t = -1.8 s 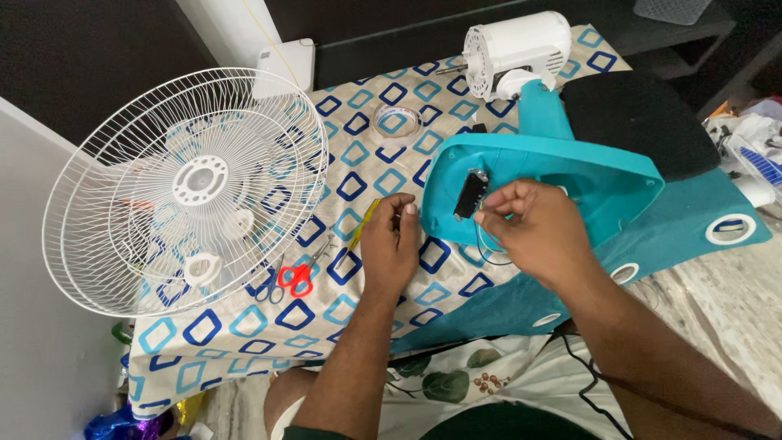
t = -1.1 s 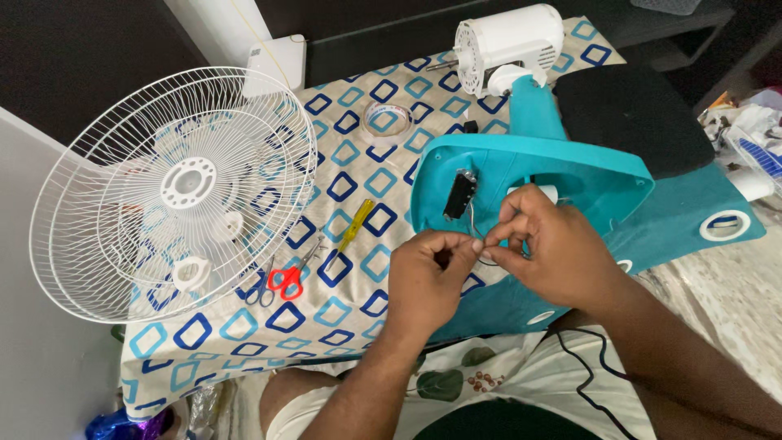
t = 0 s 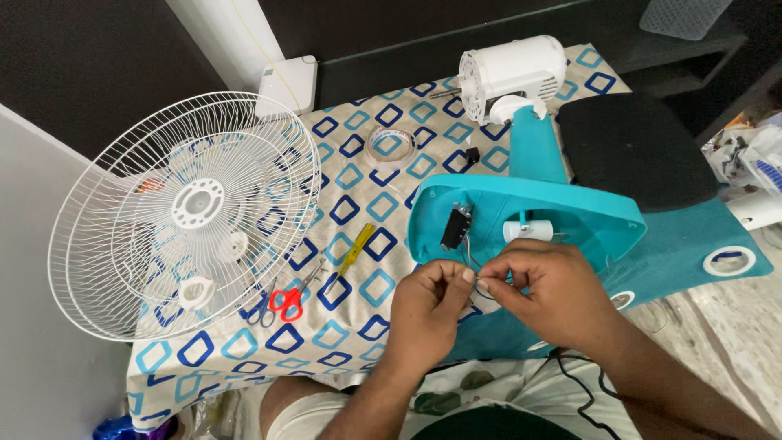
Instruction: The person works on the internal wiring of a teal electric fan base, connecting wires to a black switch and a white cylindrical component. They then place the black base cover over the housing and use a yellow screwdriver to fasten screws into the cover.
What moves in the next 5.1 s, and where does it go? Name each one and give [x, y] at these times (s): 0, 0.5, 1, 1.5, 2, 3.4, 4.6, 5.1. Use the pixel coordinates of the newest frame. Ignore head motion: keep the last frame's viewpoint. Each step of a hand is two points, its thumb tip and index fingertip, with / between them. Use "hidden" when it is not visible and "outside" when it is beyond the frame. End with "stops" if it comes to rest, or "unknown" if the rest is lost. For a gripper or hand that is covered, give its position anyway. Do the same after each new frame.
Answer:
left hand: [470, 272]/[475, 282] [476, 268]/[467, 277] [435, 244]/[433, 272] [466, 290]/[455, 268] [473, 268]/[473, 275] [403, 237]/[397, 222] [468, 244]/[460, 245] [460, 249]/[457, 243]
right hand: [482, 287]/[483, 277] [488, 286]/[490, 277] [494, 276]/[497, 271] [492, 280]/[496, 277] [486, 282]/[488, 282] [480, 253]/[484, 246] [484, 246]/[487, 236] [482, 242]/[480, 219]

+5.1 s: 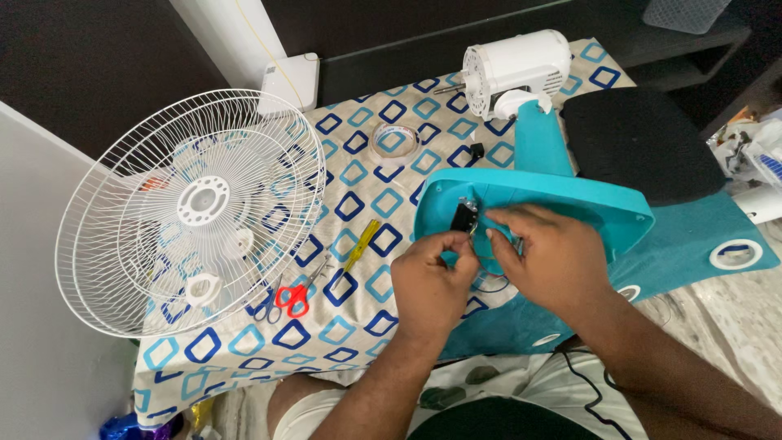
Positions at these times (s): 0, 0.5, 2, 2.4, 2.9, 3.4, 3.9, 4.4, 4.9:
thin white wire: [479, 268] [480, 270] [480, 274] [479, 273] [480, 274] [471, 266] [487, 249] stops
left hand: [469, 243]/[466, 237] [469, 242]/[466, 239] [469, 239]/[467, 237] [472, 240]/[469, 236] [476, 245]/[470, 234] [462, 256]/[459, 246] [460, 277]/[413, 228] [489, 279]/[416, 194] [479, 250]/[419, 215]
right hand: [492, 236]/[489, 212] [486, 238]/[484, 220] [481, 233]/[481, 227] [478, 233]/[475, 228] [475, 226]/[481, 221] [474, 225]/[486, 226] [492, 235]/[504, 216] [513, 293]/[499, 279] [503, 275]/[490, 259]

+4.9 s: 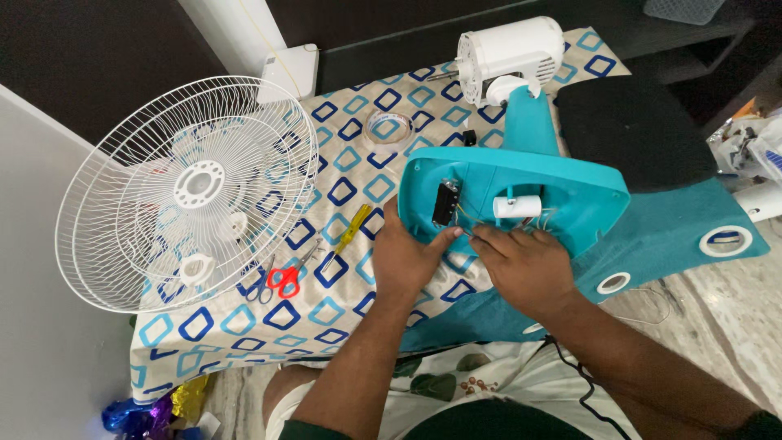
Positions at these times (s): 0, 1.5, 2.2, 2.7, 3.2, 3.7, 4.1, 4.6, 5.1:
black base cover: [633, 131] [640, 125] [645, 147] [748, 172] [700, 292] [528, 261] [500, 274] [499, 229] [512, 222]
teal fan body with white motor: [516, 178] [524, 177] [526, 176] [542, 192] stops
left hand: [462, 231]/[406, 197] [453, 235]/[405, 191] [422, 220]/[401, 195] [406, 236]/[381, 216] [527, 349]/[510, 282] [455, 283]/[451, 261] [431, 274]/[423, 257] [419, 219]/[400, 194] [432, 212]/[404, 186]
right hand: [486, 257]/[474, 241] [612, 169]/[723, 137] [706, 177]/[711, 172] [699, 254]/[702, 207] [645, 306]/[661, 298] [604, 263]/[590, 240] [577, 282]/[575, 267] [572, 249]/[586, 246] [586, 242]/[605, 240]

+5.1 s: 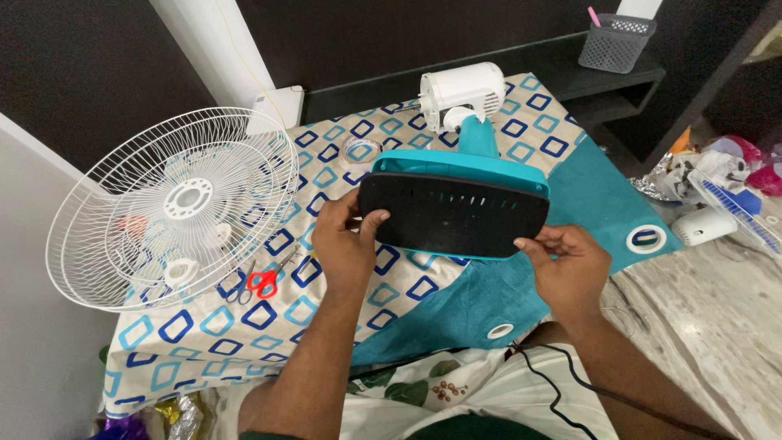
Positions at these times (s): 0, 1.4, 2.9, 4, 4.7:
left hand: [390, 213]/[366, 191] [387, 212]/[359, 179] [396, 213]/[366, 174] [410, 197]/[389, 173] [413, 243]/[384, 208]
right hand: [522, 241]/[537, 238] [557, 182]/[518, 170] [509, 194]/[519, 184] [520, 201]/[529, 189] [483, 252]/[504, 212]

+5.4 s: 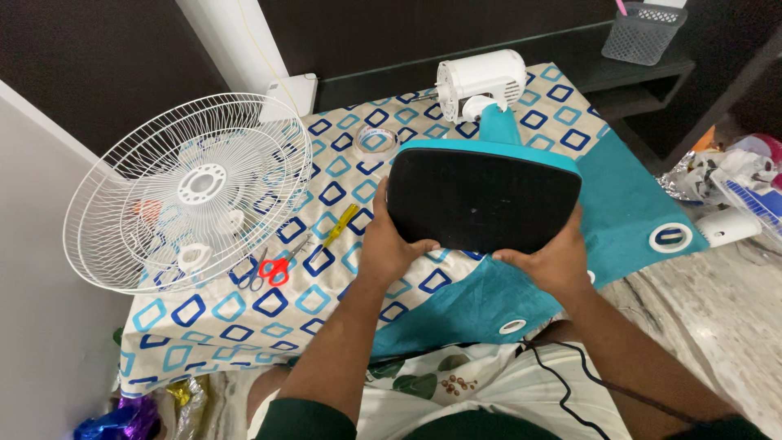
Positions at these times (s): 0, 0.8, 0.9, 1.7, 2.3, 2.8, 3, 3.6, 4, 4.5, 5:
teal fan body with white motor: [491, 148] [491, 160] [493, 160] [498, 158] [499, 156] [509, 150] stops
left hand: [440, 248]/[384, 179] [428, 161]/[417, 150] [441, 155]/[426, 157] [437, 239]/[404, 204] [431, 243]/[397, 204] [293, 256]/[292, 253] [295, 260]/[294, 256] [294, 262]/[295, 246] [295, 260]/[297, 255] [298, 261]/[302, 251] [298, 261]/[305, 251]
right hand: [494, 254]/[555, 191] [530, 180]/[552, 158] [525, 176]/[543, 164] [504, 247]/[540, 211] [505, 251]/[545, 210] [399, 274]/[405, 262] [351, 289]/[339, 271] [309, 242]/[298, 236] [310, 244]/[309, 242] [308, 241]/[310, 237] [339, 270]/[337, 262]

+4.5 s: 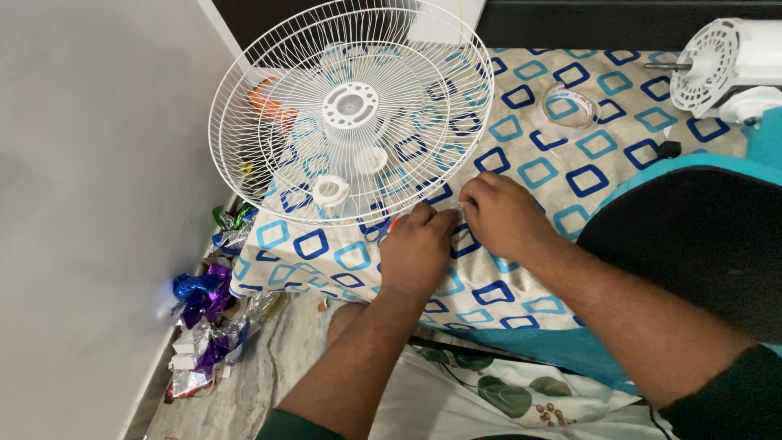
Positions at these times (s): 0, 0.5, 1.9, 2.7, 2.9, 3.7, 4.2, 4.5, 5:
black base cover: [706, 263] [706, 263] [712, 241] stops
teal fan body with white motor: [758, 163] [758, 163] [745, 123] [749, 127] [748, 124] stops
small metal screw: [462, 205] hidden [665, 173] hidden hidden [678, 176] [683, 178] [686, 179] [691, 181]
left hand: [447, 226]/[454, 216] [447, 227]/[457, 217] [662, 178]/[640, 142] [686, 176]/[706, 137] [681, 179]/[700, 138] [676, 186]/[655, 175] [680, 195]/[706, 176] [684, 184]/[692, 166] [689, 184]/[670, 178]
right hand: [464, 205]/[467, 202] [493, 254]/[492, 244] [709, 200]/[781, 168] [709, 205]/outside [709, 203]/outside [707, 205]/outside stops

